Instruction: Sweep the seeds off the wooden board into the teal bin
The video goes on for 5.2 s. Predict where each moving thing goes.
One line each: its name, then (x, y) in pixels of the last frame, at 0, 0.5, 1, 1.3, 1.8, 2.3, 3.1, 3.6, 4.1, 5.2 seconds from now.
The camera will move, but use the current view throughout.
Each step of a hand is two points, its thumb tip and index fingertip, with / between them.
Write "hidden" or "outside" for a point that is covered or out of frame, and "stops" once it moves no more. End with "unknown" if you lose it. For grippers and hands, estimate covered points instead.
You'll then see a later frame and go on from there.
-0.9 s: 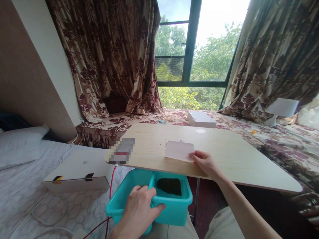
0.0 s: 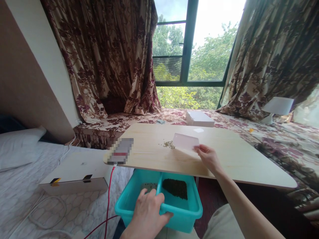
translucent white plastic lid: (186, 143) (187, 145) (191, 148) (190, 148) (186, 147) (185, 146) (186, 149) (190, 160) (196, 143) (195, 146)
right hand: (194, 146)/(193, 149) (196, 148)/(194, 148) (201, 150)/(198, 151) (200, 150)/(198, 151) (196, 149)/(194, 151) (195, 149)/(193, 150) (196, 150)/(194, 152) (202, 160)/(200, 163) (206, 146)/(203, 148) (205, 149)/(202, 151)

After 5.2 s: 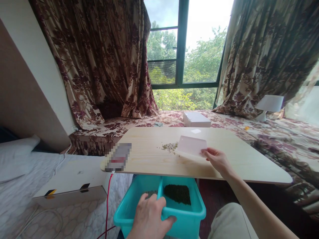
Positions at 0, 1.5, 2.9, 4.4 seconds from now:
teal two-compartment plastic bin: (160, 206) (160, 207) (165, 207) (174, 209)
translucent white plastic lid: (192, 147) (192, 149) (195, 149) (183, 155)
left hand: (169, 214)/(163, 214) (169, 213)/(164, 214) (176, 218)/(168, 213) (189, 221)/(178, 211)
right hand: (202, 150)/(199, 152) (202, 151)/(200, 153) (204, 153)/(202, 155) (193, 158)/(190, 161)

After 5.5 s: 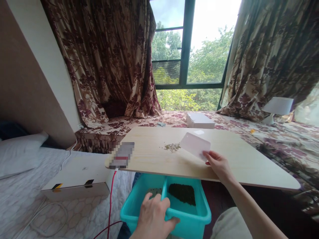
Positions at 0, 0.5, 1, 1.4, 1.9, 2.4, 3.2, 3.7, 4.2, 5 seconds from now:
translucent white plastic lid: (195, 146) (192, 148) stops
left hand: (175, 216)/(169, 213) (171, 220)/(167, 217) (172, 220)/(168, 217) (173, 222)/(168, 217) (172, 222)/(167, 218) (171, 222)/(168, 216) (170, 222)/(167, 216) (171, 220)/(167, 218) stops

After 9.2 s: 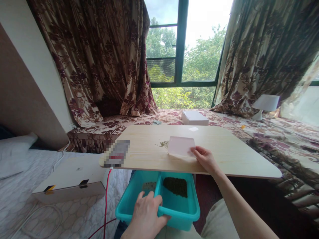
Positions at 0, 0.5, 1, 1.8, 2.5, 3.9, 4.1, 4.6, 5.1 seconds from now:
teal two-compartment plastic bin: (159, 199) (158, 199) (151, 198) (171, 201) (171, 201) (178, 200) (177, 200) (177, 199) (175, 198)
translucent white plastic lid: (181, 147) (180, 147) (181, 163) (190, 146) (190, 146) (182, 151) (185, 147) (181, 151) (174, 159)
left hand: (166, 212)/(161, 211) (166, 211)/(161, 211) (161, 203)/(155, 205) (181, 221)/(174, 211) (179, 220)/(174, 212) (191, 208)/(181, 200) (190, 206)/(180, 200) (190, 207)/(180, 199) (188, 203)/(179, 197)
right hand: (191, 148)/(189, 150) (190, 149)/(188, 151) (193, 161)/(190, 163) (199, 149)/(196, 150) (199, 150)/(196, 151) (193, 155)/(190, 155) (193, 151)/(190, 151) (191, 153)/(187, 153) (185, 160)/(183, 162)

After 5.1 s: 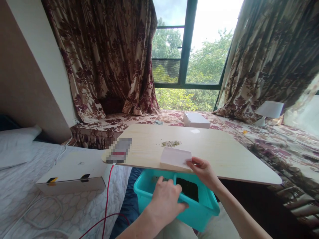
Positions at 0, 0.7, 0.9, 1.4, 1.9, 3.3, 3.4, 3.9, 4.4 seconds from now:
teal two-compartment plastic bin: (175, 197) (173, 198) (173, 198) (172, 198) (172, 197) (155, 194) (154, 193) (155, 192) (163, 195)
translucent white plastic lid: (176, 159) (182, 147) (182, 147) (181, 147) (180, 148) (179, 153) (179, 154) (179, 152) (184, 146)
left hand: (188, 203)/(178, 196) (186, 204)/(176, 198) (186, 204)/(176, 198) (185, 204)/(175, 198) (185, 204)/(176, 198) (165, 196)/(158, 196) (164, 195)/(157, 195) (163, 194)/(156, 194) (172, 203)/(165, 199)
right hand: (186, 161)/(184, 163) (191, 151)/(188, 151) (191, 152)/(188, 152) (188, 150)/(186, 150) (189, 152)/(187, 152) (189, 154)/(187, 154) (190, 153)/(188, 154) (189, 153)/(187, 155) (193, 149)/(190, 149)

